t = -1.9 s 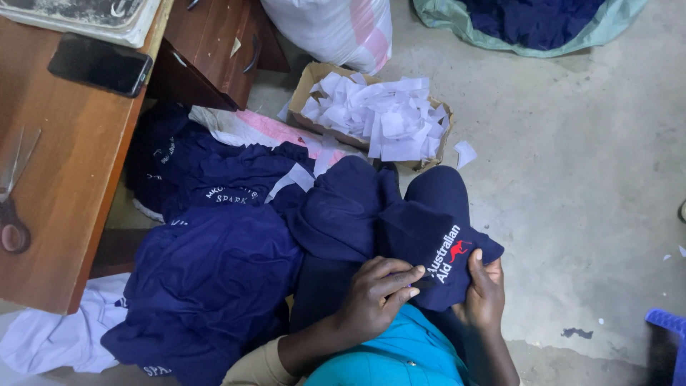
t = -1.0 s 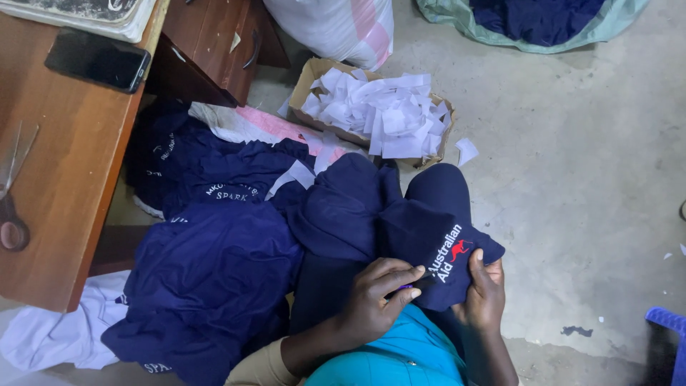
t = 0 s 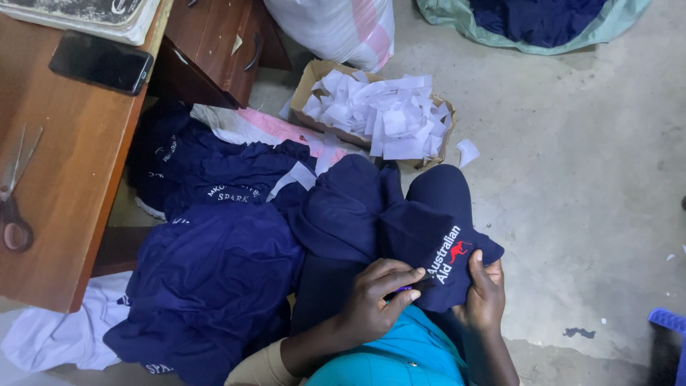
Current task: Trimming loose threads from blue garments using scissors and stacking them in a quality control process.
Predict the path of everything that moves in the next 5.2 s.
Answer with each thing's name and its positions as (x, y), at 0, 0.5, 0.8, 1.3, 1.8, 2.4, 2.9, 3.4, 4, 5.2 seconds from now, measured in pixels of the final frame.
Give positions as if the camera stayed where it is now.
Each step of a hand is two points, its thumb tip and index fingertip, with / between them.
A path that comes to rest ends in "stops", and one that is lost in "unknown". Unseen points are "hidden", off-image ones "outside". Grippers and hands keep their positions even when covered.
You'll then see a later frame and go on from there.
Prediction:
navy shirt with Australian Aid logo: (397, 231) (399, 230) (399, 231) (399, 231) (398, 230) (398, 232) (398, 233) (399, 235) (399, 234) (373, 207)
small purple thread snips: (412, 285) (413, 285) (413, 286) (413, 285) (414, 285) (416, 285) (420, 282) (423, 283) (400, 283) (285, 249)
left hand: (417, 290)/(423, 271) (418, 289)/(425, 269) (419, 290)/(425, 269) (420, 289)/(425, 269) (421, 289)/(427, 271) (419, 288)/(425, 270) (415, 284)/(422, 269) (419, 286)/(424, 272) (414, 288)/(414, 258) (307, 229)/(314, 243)
right hand: (479, 251)/(473, 239) (481, 252)/(475, 239) (481, 251)/(475, 239) (481, 253)/(474, 239) (480, 252)/(472, 241) (478, 255)/(473, 242) (481, 255)/(476, 242) (480, 257)/(474, 243) (483, 258)/(476, 245) (462, 219)/(451, 203)

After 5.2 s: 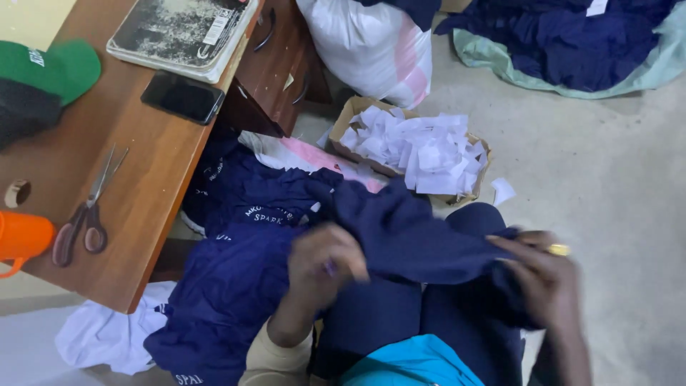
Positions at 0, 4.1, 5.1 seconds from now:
navy shirt with Australian Aid logo: (413, 238) (427, 267) (425, 279)
small purple thread snips: (330, 270) hidden (377, 243)
left hand: (352, 253)/(357, 267) (439, 348)/(455, 345) (400, 254)/(391, 231)
right hand: (501, 257)/(489, 240) (482, 305)/(481, 299) (393, 331)/(396, 321)

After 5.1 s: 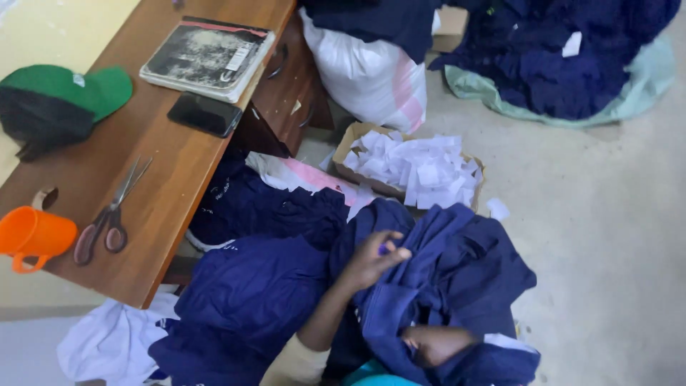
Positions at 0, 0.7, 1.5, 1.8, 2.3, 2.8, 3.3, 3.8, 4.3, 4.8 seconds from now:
navy shirt with Australian Aid logo: (429, 284) (424, 295) (418, 298) (442, 298) (420, 287) (427, 278) (431, 276) (422, 274) stops
small purple thread snips: (384, 250) (348, 242) (310, 233) (326, 242) (361, 261) (410, 288) (421, 297) (453, 311) (445, 317) (445, 320)
left hand: (405, 259)/(396, 239) (386, 309)/(386, 297) (328, 230)/(325, 231) (421, 302)/(424, 303) (481, 365)/(477, 327) (436, 288)/(441, 276) (418, 287)/(449, 291) (455, 321)/(459, 289) (450, 324)/(452, 302) (446, 325)/(452, 307)
right hand: (399, 335)/(401, 327) (429, 265)/(425, 268) (486, 288)/(472, 299) (503, 308)/(504, 313) (510, 231)/(510, 236) (513, 323)/(473, 301) (478, 317)/(454, 300) (482, 290)/(469, 281) (473, 288)/(471, 285) (474, 287)/(465, 284)

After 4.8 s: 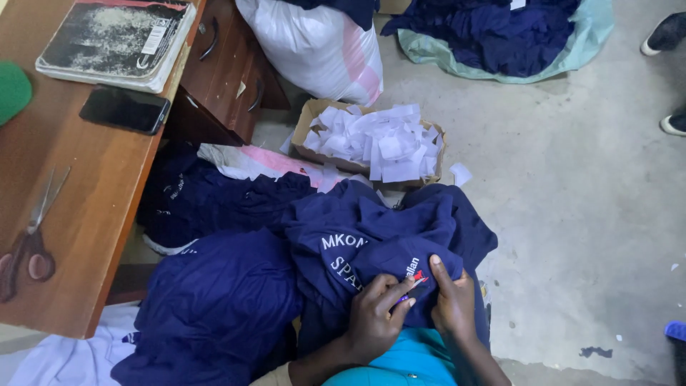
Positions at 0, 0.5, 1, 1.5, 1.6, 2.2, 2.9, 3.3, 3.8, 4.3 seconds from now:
small purple thread snips: (408, 294) (407, 295) (410, 293) (403, 290) (404, 291) (403, 294) (394, 295) (396, 298) (365, 287) hidden
left hand: (410, 299)/(413, 281) (409, 298)/(411, 280) (412, 297)/(413, 279) (404, 293)/(406, 278) (404, 294)/(407, 278) (408, 296)/(409, 278) (406, 296)/(403, 278) (400, 292)/(406, 279) (392, 294)/(390, 280) (379, 264)/(386, 249)
right hand: (433, 256)/(426, 254) (432, 258)/(425, 254) (428, 261)/(421, 260) (429, 262)/(425, 255) (429, 262)/(424, 256) (427, 263)/(423, 260) (429, 265)/(427, 261) (426, 269)/(424, 270) (434, 257)/(427, 250) (429, 282)/(424, 256)

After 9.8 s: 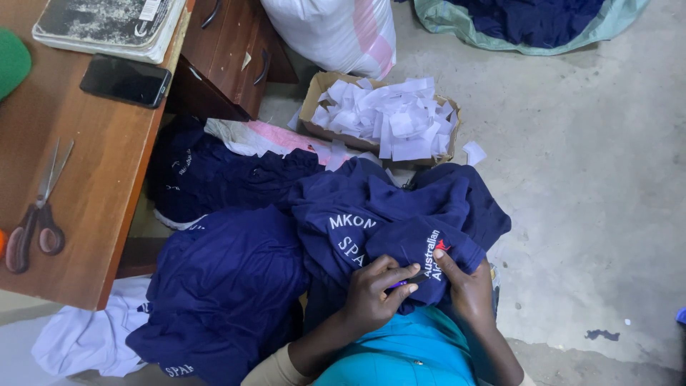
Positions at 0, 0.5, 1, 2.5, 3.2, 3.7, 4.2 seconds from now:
navy shirt with Australian Aid logo: (392, 231) (392, 231) (391, 231) (376, 231) (351, 196) (360, 204) (396, 220)
small purple thread snips: (404, 282) (403, 283) (401, 286) (245, 161) (230, 159) (220, 158) (338, 265)
left hand: (414, 284)/(417, 264) (415, 284)/(419, 264) (417, 287)/(419, 263) (267, 150)/(273, 151) (291, 169)/(286, 175) (229, 144)/(232, 138) (357, 270)/(365, 278)
right hand: (436, 250)/(435, 238) (436, 250)/(437, 236) (435, 250)/(435, 238) (450, 214)/(479, 192) (373, 211)/(366, 207) (365, 213)/(364, 194) (418, 229)/(424, 218)

